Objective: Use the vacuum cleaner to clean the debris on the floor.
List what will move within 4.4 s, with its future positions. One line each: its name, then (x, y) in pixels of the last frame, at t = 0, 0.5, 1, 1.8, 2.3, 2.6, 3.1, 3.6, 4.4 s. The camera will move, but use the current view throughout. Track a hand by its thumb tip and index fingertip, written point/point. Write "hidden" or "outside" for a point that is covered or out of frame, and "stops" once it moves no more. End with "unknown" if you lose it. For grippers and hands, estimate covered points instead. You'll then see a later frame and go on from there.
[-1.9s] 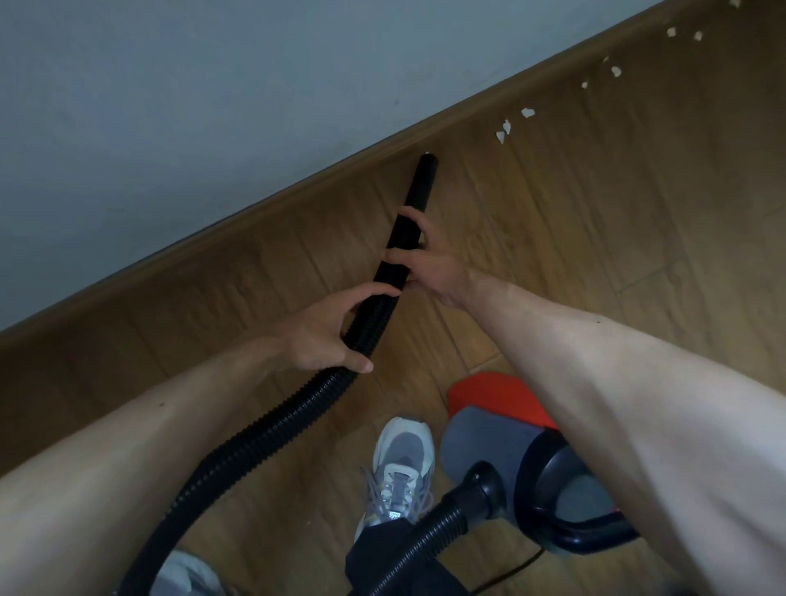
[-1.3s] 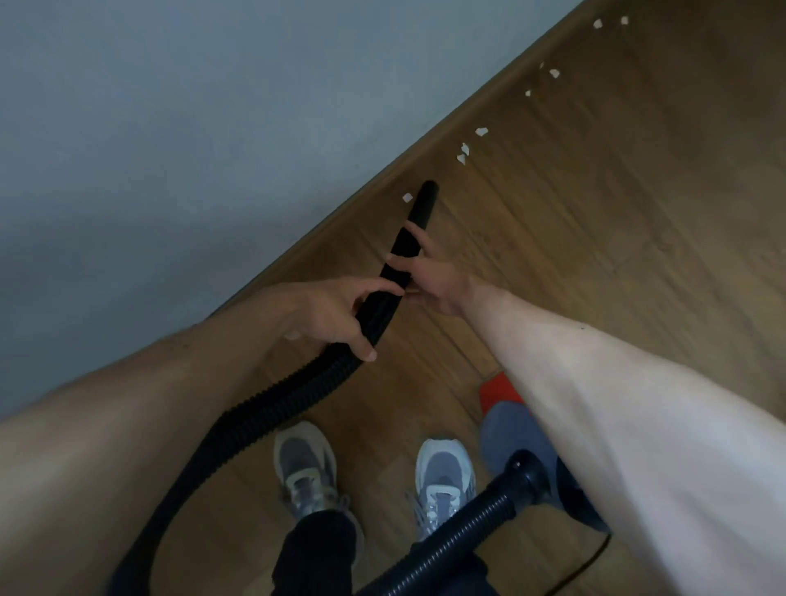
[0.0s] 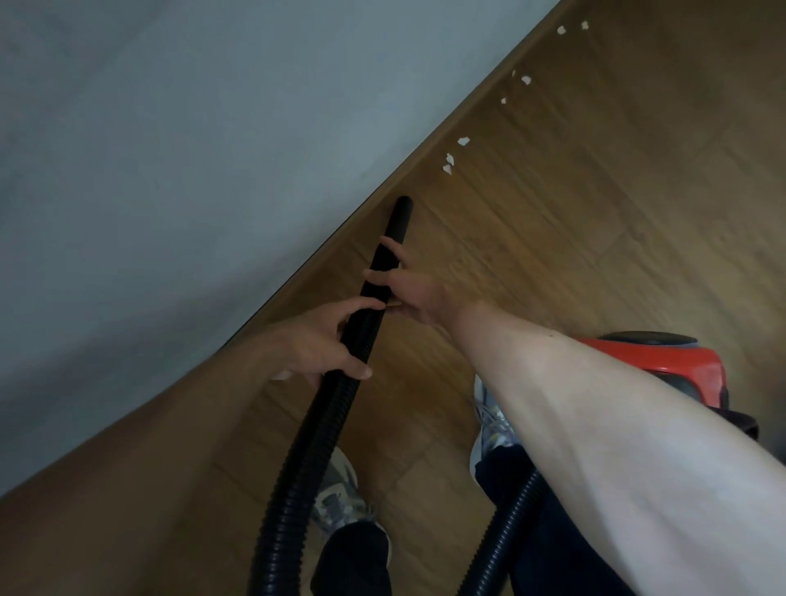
black ribbed vacuum hose with nozzle: (357, 342) (409, 312) (457, 294) (511, 248) (536, 207) (543, 192) (576, 175) (595, 149) (595, 123)
left hand: (374, 379)/(391, 306) (438, 343)/(442, 273) (494, 320)/(484, 252) (546, 271)/(536, 206) (567, 229)/(563, 165) (574, 213)/(569, 152) (604, 196)/(611, 133) (621, 170)/(624, 110) (638, 136)/(623, 84)
right hand: (361, 276)/(379, 239) (414, 249)/(420, 213) (449, 232)/(449, 194) (502, 190)/(495, 156) (527, 151)/(520, 116) (537, 135)/(531, 101) (574, 122)/(568, 87) (589, 97)/(583, 62) (591, 74)/(581, 49)

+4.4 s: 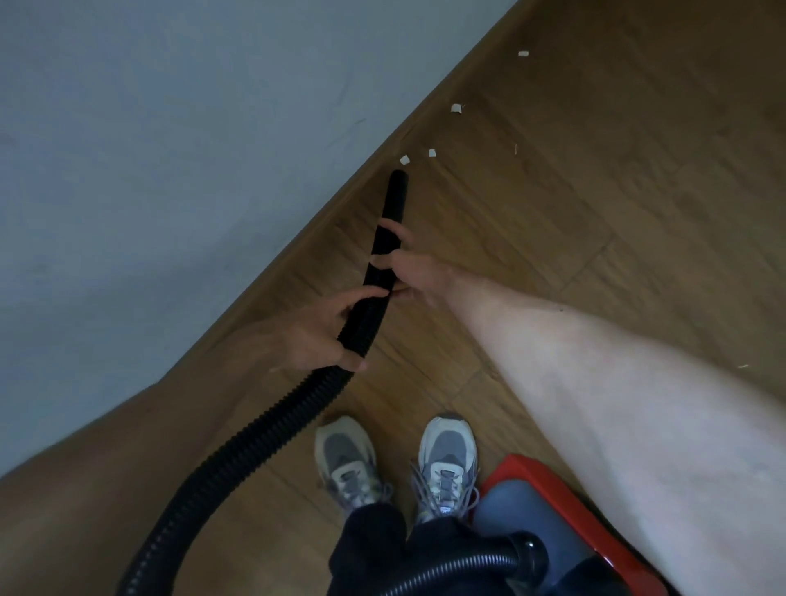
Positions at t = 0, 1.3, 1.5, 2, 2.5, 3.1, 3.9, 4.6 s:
black ribbed vacuum hose with nozzle: (361, 327) (395, 286) (424, 282) (488, 275) (473, 257) (448, 232) (525, 191) (503, 159)
left hand: (373, 369)/(387, 288) (410, 324)/(429, 246) (440, 320)/(459, 244) (510, 307)/(523, 238) (499, 288)/(507, 215) (469, 264)/(479, 190) (546, 217)/(563, 149) (524, 182)/(550, 114)
right hand: (370, 262)/(376, 221) (410, 227)/(412, 187) (435, 224)/(438, 185) (500, 215)/(501, 179) (478, 197)/(475, 158) (452, 171)/(447, 134) (534, 136)/(523, 103) (516, 106)/(514, 79)

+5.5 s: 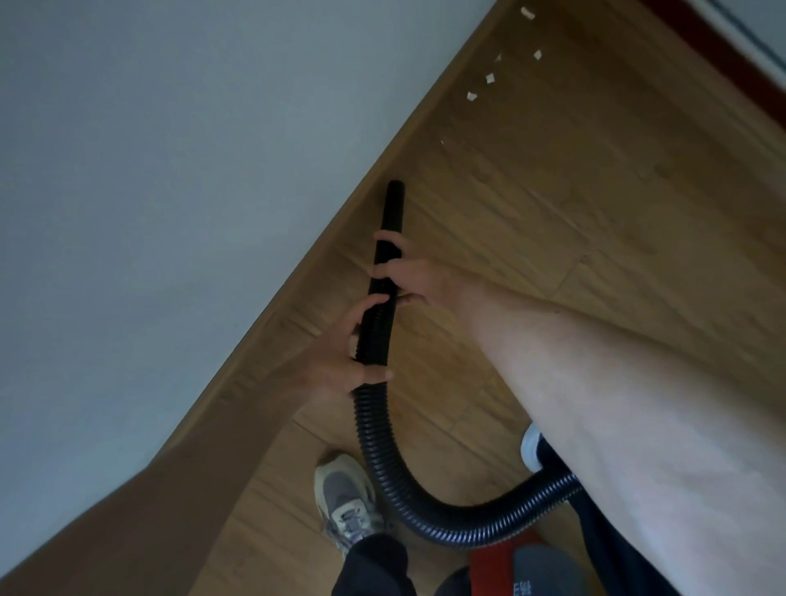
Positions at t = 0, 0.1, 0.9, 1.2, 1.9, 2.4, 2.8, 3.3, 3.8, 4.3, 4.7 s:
black ribbed vacuum hose with nozzle: (373, 340) (387, 328) (458, 286) (483, 270) (518, 217) (542, 189) (579, 173) (615, 157) (594, 129) (569, 112) (542, 144)
left hand: (398, 374)/(394, 295) (414, 362)/(407, 284) (493, 317)/(481, 242) (521, 304)/(507, 226) (563, 243)/(545, 168) (589, 213)/(569, 136) (629, 197)/(618, 117) (675, 179)/(651, 92) (646, 147)/(621, 70) (606, 131)/(600, 47) (577, 167)/(571, 79)
right hand: (368, 274)/(371, 235) (380, 262)/(382, 225) (438, 221)/(438, 189) (460, 214)/(457, 177) (498, 157)/(493, 123) (522, 128)/(517, 96) (568, 112)/(555, 80) (593, 93)/(572, 64) (576, 69)/(558, 40) (547, 52)/(538, 20) (518, 87)/(507, 56)

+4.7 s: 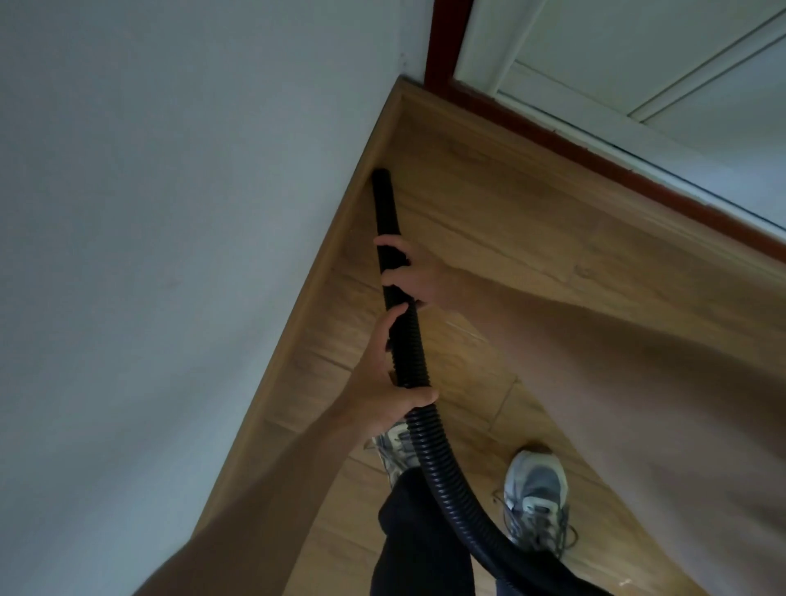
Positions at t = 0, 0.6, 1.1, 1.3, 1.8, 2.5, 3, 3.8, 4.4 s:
black ribbed vacuum hose with nozzle: (409, 355) (429, 405) outside outside outside hidden outside outside outside
left hand: (440, 393)/(413, 304) (460, 466)/(456, 352) outside outside outside unknown
right hand: (382, 281)/(370, 240) (416, 309)/(415, 256) outside outside outside outside outside outside outside

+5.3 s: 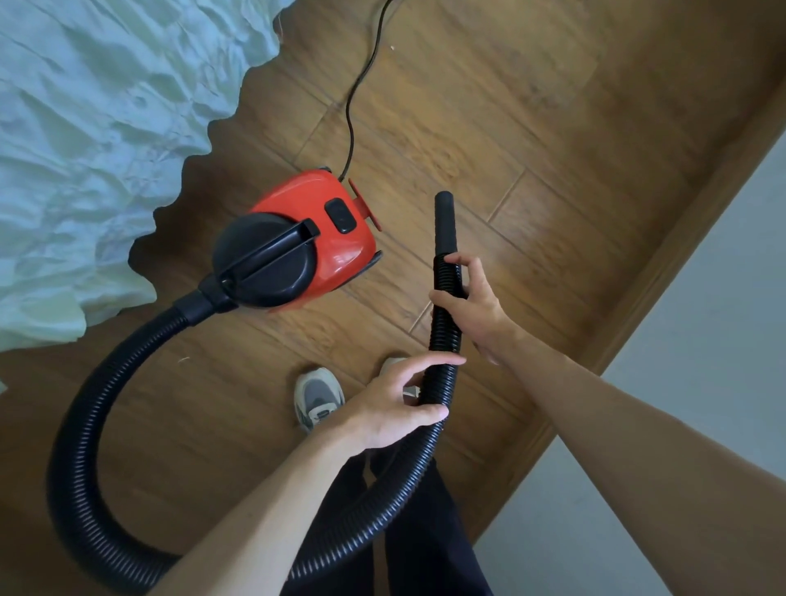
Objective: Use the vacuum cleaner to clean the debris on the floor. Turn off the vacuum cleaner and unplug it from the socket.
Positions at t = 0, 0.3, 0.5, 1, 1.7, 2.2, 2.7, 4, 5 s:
black ribbed vacuum hose with nozzle: (437, 385) (403, 391) (384, 393) (363, 404) (392, 427) (419, 439) (411, 424) outside hidden
left hand: (447, 408)/(467, 357) (413, 413)/(434, 365) (394, 414)/(414, 372) (370, 422)/(392, 384) (398, 446)/(425, 410) (421, 455)/(448, 417) (409, 441)/(432, 408) outside unknown
right hand: (434, 296)/(443, 264) (406, 312)/(413, 273) (382, 301)/(375, 241) (347, 277)/(339, 214) (405, 362)/(409, 324) (434, 386)/(444, 348) (433, 387)/(451, 361) outside unknown

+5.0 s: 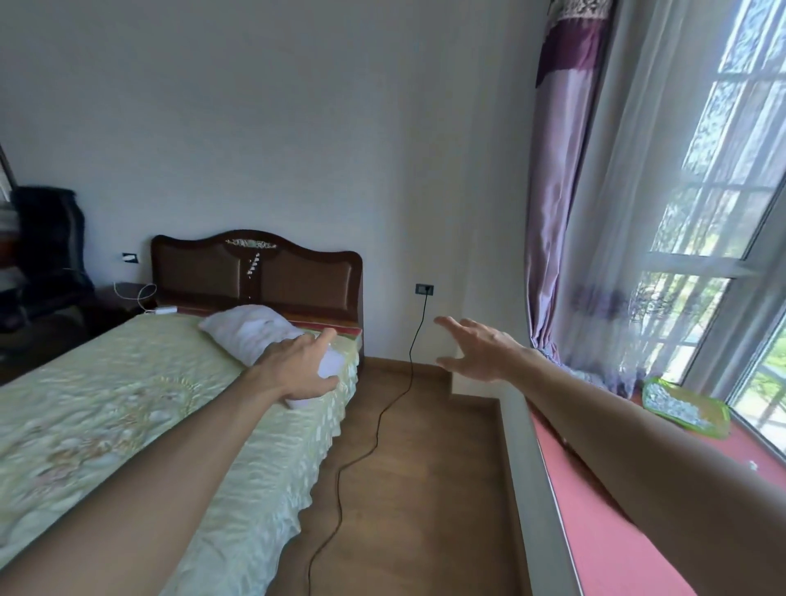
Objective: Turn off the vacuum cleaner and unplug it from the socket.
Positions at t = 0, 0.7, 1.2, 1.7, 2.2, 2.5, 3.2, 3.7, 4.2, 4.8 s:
left hand: (338, 372)/(333, 325) (366, 329)/(360, 297) (412, 288)/(405, 267) (420, 271)/(413, 254) (411, 258)/(407, 245) (412, 251)/(410, 239) (416, 246)/(411, 236) (414, 260)/(410, 252) (413, 293)/(410, 290) (425, 313)/(426, 311)
right hand: (436, 356)/(435, 312) (454, 317)/(451, 283) (462, 283)/(460, 261) (465, 268)/(464, 249) (449, 252)/(451, 239) (450, 246)/(452, 234) (449, 242)/(449, 234) (441, 258)/(443, 253) (431, 284)/(435, 283) (424, 290)/(428, 291)

